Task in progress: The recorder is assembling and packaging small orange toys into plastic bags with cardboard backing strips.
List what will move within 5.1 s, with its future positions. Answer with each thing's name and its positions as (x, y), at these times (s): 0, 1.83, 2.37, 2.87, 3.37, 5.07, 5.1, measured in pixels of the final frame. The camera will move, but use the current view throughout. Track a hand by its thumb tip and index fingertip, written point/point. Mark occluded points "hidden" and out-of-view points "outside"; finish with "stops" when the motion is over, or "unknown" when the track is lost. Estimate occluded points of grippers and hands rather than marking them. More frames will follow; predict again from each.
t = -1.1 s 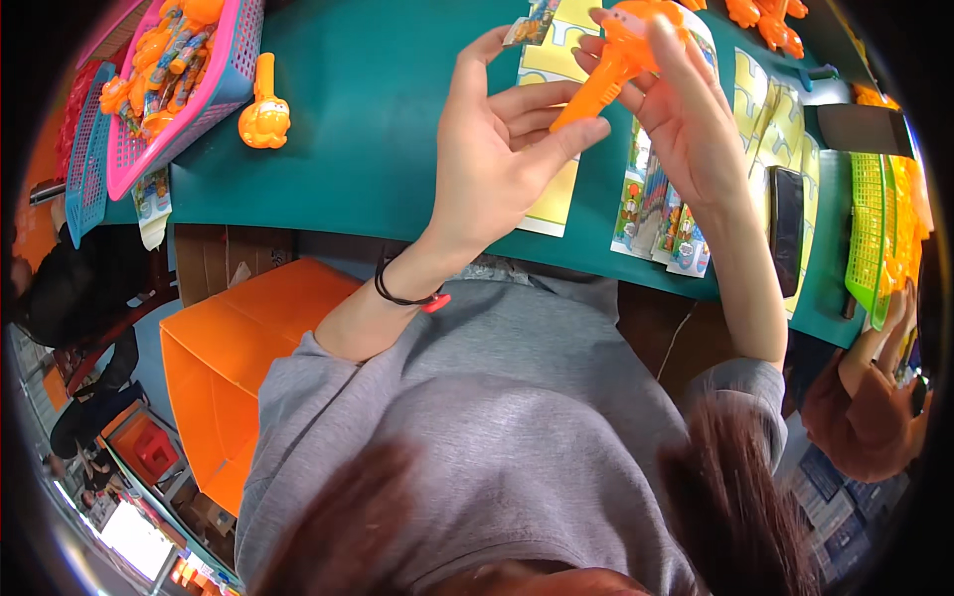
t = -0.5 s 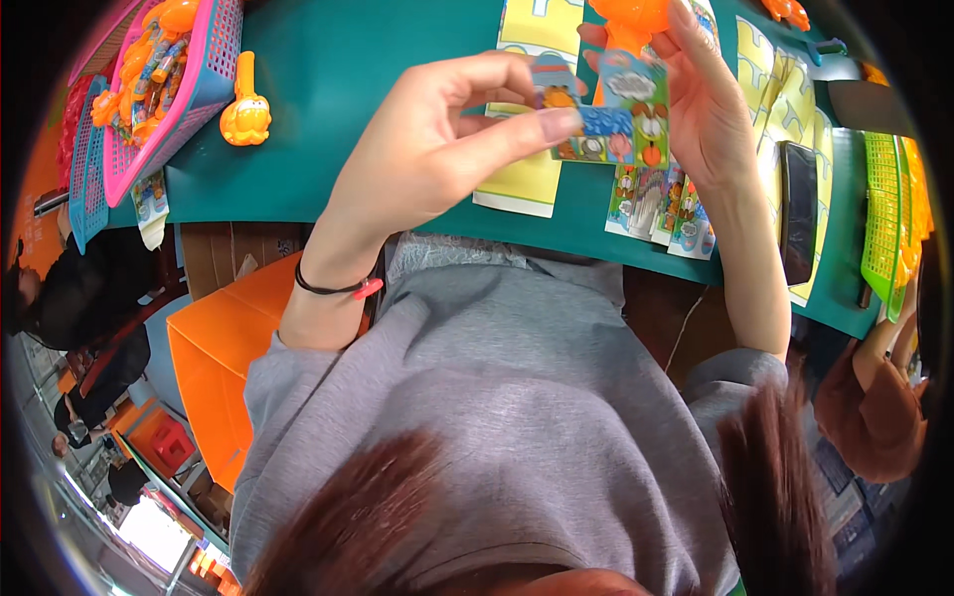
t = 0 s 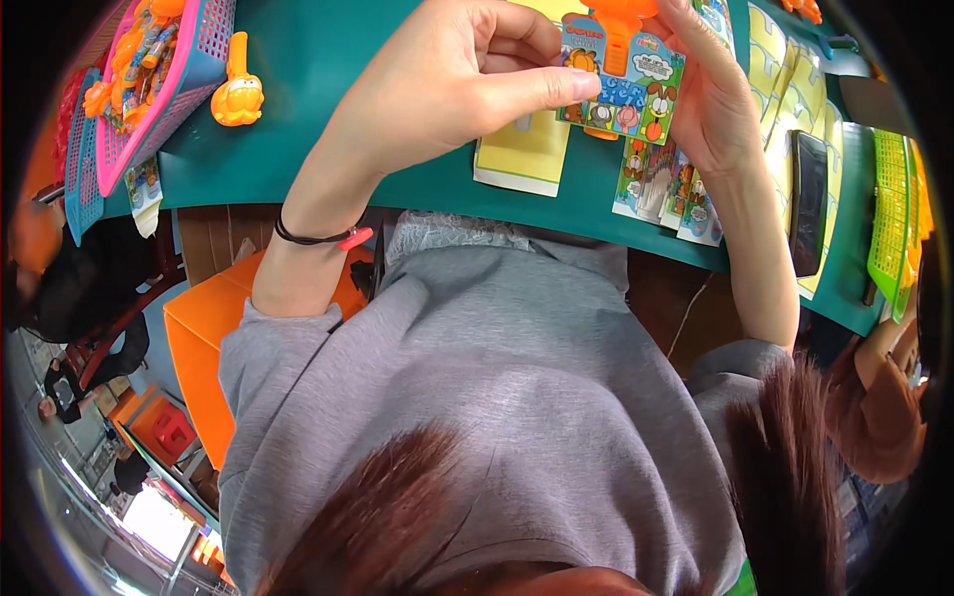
orange cat-head toy: (617, 33) (607, 36) (608, 36) (597, 30) (580, 15) (537, 21) (542, 19)
cartoon sticker: (619, 89) (610, 88) (609, 88) (596, 88) (531, 62) outside outside
left hand: (592, 82)/(585, 81) (588, 84)/(572, 85) (599, 90)/(577, 85) (608, 80)/(551, 12) (590, 51)/outside outside (500, 2)/outside
right hand: outside outside outside (663, 12)/outside (614, 17)/outside (614, 35)/(559, 18) (629, 31)/(564, 22)

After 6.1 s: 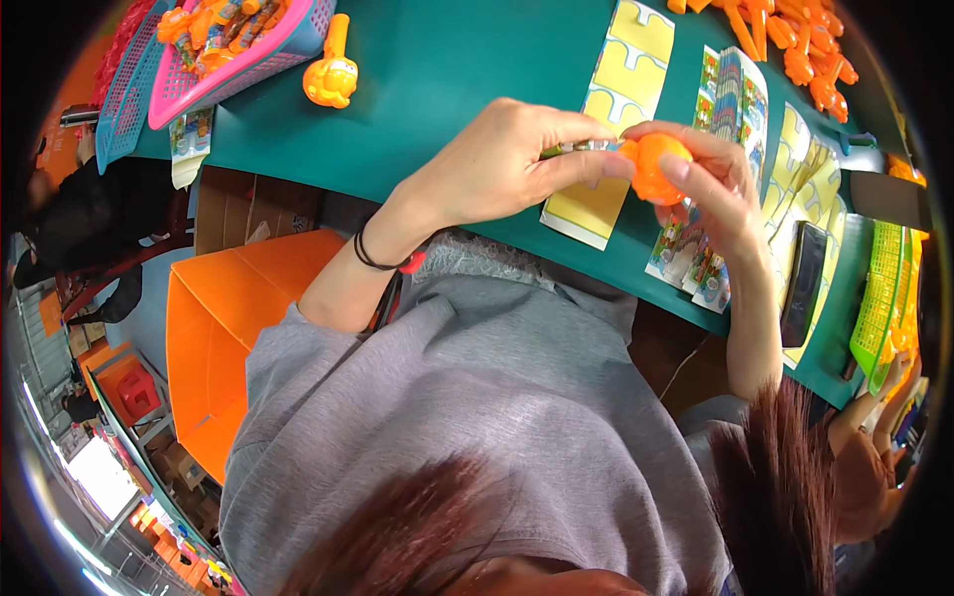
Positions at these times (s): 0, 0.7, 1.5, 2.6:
orange cat-head toy: (632, 158) outside hidden hidden
empty yellow backing strip: (614, 112) (619, 128) (778, 234) (813, 220)
left hand: (605, 162)/(607, 151) outside (798, 198)/(794, 167) (685, 280)/(711, 242)
right hand: (665, 158)/(627, 135) (635, 43)/(651, 24) (785, 290)/(821, 289) (848, 343)/(869, 318)

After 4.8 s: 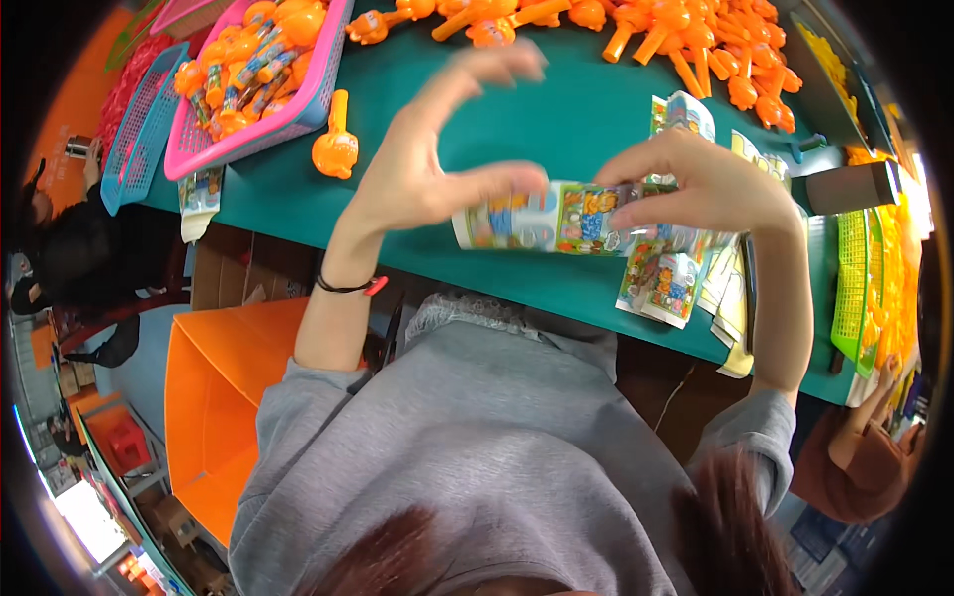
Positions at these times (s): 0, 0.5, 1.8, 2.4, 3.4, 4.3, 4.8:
strip of cartoon stickers: (596, 218) (526, 159) (539, 154) (532, 153) (510, 162) (551, 169) (551, 169)
cartoon sticker: (514, 216) (536, 229) (557, 233) (550, 224) (543, 227) (565, 150) (536, 62)
cartoon sticker: (599, 218) (534, 161) (551, 194) (541, 179) (539, 182) (547, 183) (552, 183)
left hand: (536, 177)/(519, 78) (522, 196)/(490, 157) (540, 250)/(551, 244) (532, 251)/(541, 249) (562, 266)/(542, 138) (540, 161)/(546, 160) (576, 179)/(516, 96)
right hand: (618, 216)/(601, 186) (561, 260)/(557, 259) (571, 247)/(563, 224) (562, 236)/(555, 229) (566, 226)/(569, 215) (615, 132)/(619, 92) (651, 78)/(643, 26)

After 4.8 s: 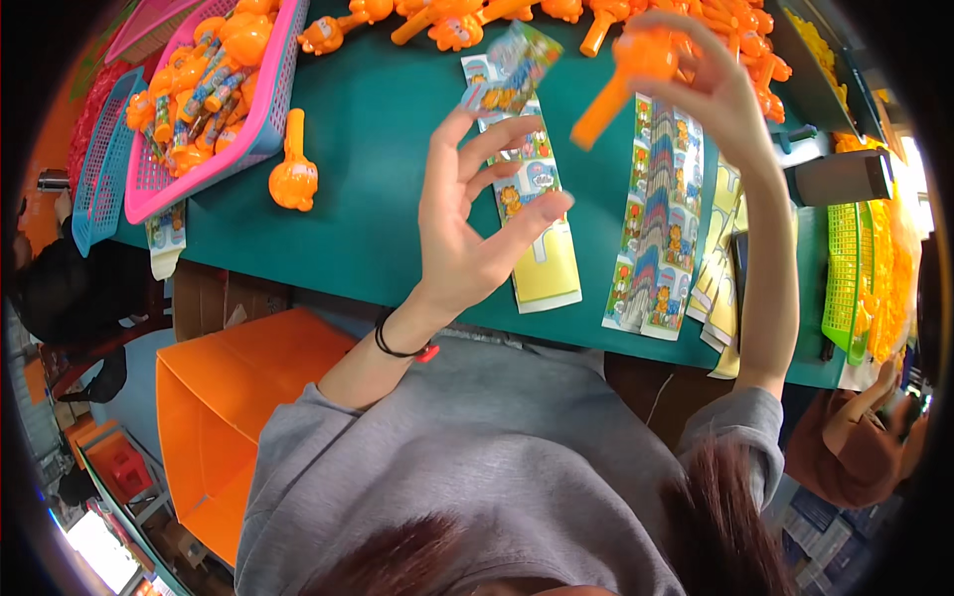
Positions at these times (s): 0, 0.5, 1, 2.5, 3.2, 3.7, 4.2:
cartoon sticker: (514, 70) (555, 126) (623, 247) (617, 240) (585, 224) (553, 157) (558, 172)
orange cat-head toy: (629, 77) (641, 158) (630, 174) (619, 181) (605, 182) (598, 180) (584, 193)
left hand: (560, 206)/(492, 110) (541, 197)/(521, 154) (594, 250)/(590, 236) (589, 239)/(577, 224) (586, 242)/(547, 143) (576, 222)/(527, 118) (531, 186)/(515, 180)
right hand: (645, 81)/(637, 21) (689, 139)/(644, 101) (682, 159)/(650, 130) (672, 162)/(646, 129) (631, 172)/(624, 136) (611, 218)/(616, 153) (635, 197)/(593, 174)

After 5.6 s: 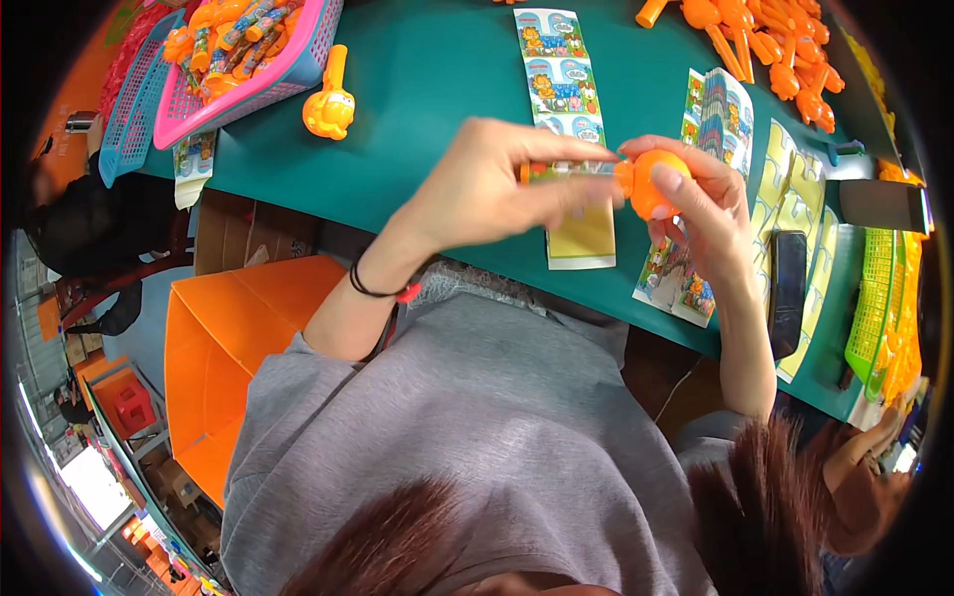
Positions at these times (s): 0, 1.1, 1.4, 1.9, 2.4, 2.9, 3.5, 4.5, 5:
strip of cartoon stickers: (568, 134) (568, 134) (577, 132) (609, 142) (598, 156) (636, 162) (614, 166) stops
cartoon sticker: (577, 161) (577, 161) (576, 157) (607, 164) (604, 175) (626, 159) (630, 142) (627, 130) (615, 11)
left hand: (601, 192)/(604, 181) (572, 224)/(583, 139) (571, 210)/(553, 112) (584, 194)/(597, 182) (588, 209)/(602, 189) (610, 247)/(621, 225) (581, 149)/(595, 141) (589, 150)/(589, 131) (652, 172)/(590, 51)
right hand: (662, 163)/(625, 155) (598, 64)/(620, 13) (594, 44)/(592, 28) (612, 187)/(607, 158) (616, 188)/(608, 174) (630, 158)/(632, 155) (627, 182)/(639, 85) (724, 12)/outside (765, 90)/(732, 47)

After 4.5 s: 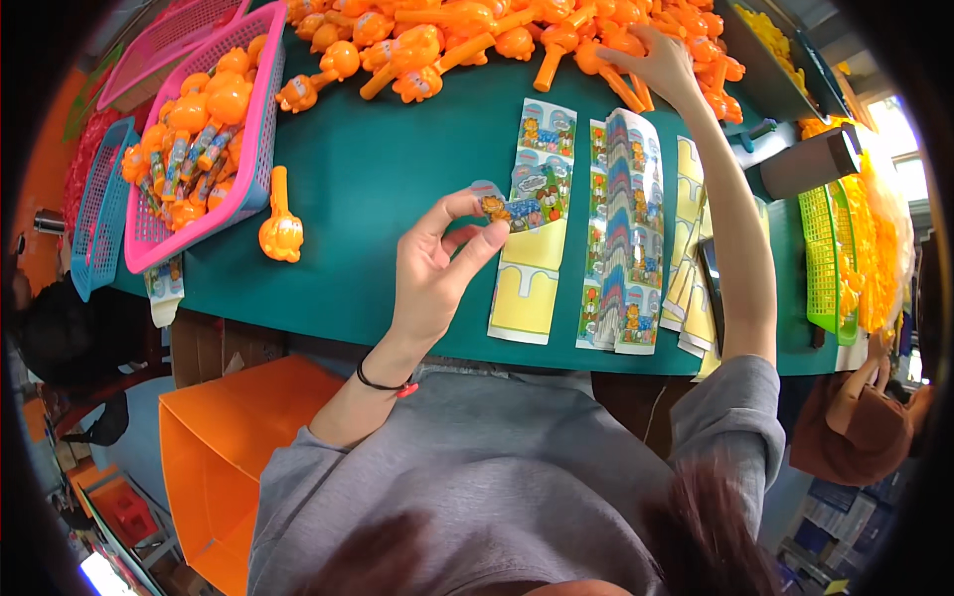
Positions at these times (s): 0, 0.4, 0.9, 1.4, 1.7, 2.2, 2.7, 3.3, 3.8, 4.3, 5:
cartoon sticker: (522, 203) (486, 103) (530, 202) (582, 248) (583, 249) (580, 250) (581, 252) (527, 253) (512, 200) (510, 203) (478, 205)
orange cat-head toy: hidden (588, 146) (600, 182) (584, 199) (585, 210) (581, 205) (584, 212) (547, 215) (546, 203) (537, 216) (521, 218)
left hand: (495, 229)/(493, 211) (551, 234)/(477, 140) (498, 226)/(498, 202) (559, 260)/(554, 248) (555, 256)/(551, 244) (559, 256)/(554, 245) (556, 256)/(551, 243) (557, 276)/(510, 166) (504, 241)/(468, 198) (481, 222)/(465, 218) (497, 223)/(467, 180)
right hand: (601, 40)/(633, 11) (640, 115)/(606, 81) (644, 161)/(603, 125) (622, 166)/(580, 141) (641, 181)/(585, 129) (615, 168)/(581, 135) (638, 177)/(582, 119) (580, 188)/(557, 162) (572, 211)/(557, 167) (580, 204)/(541, 193) (564, 232)/(533, 191)

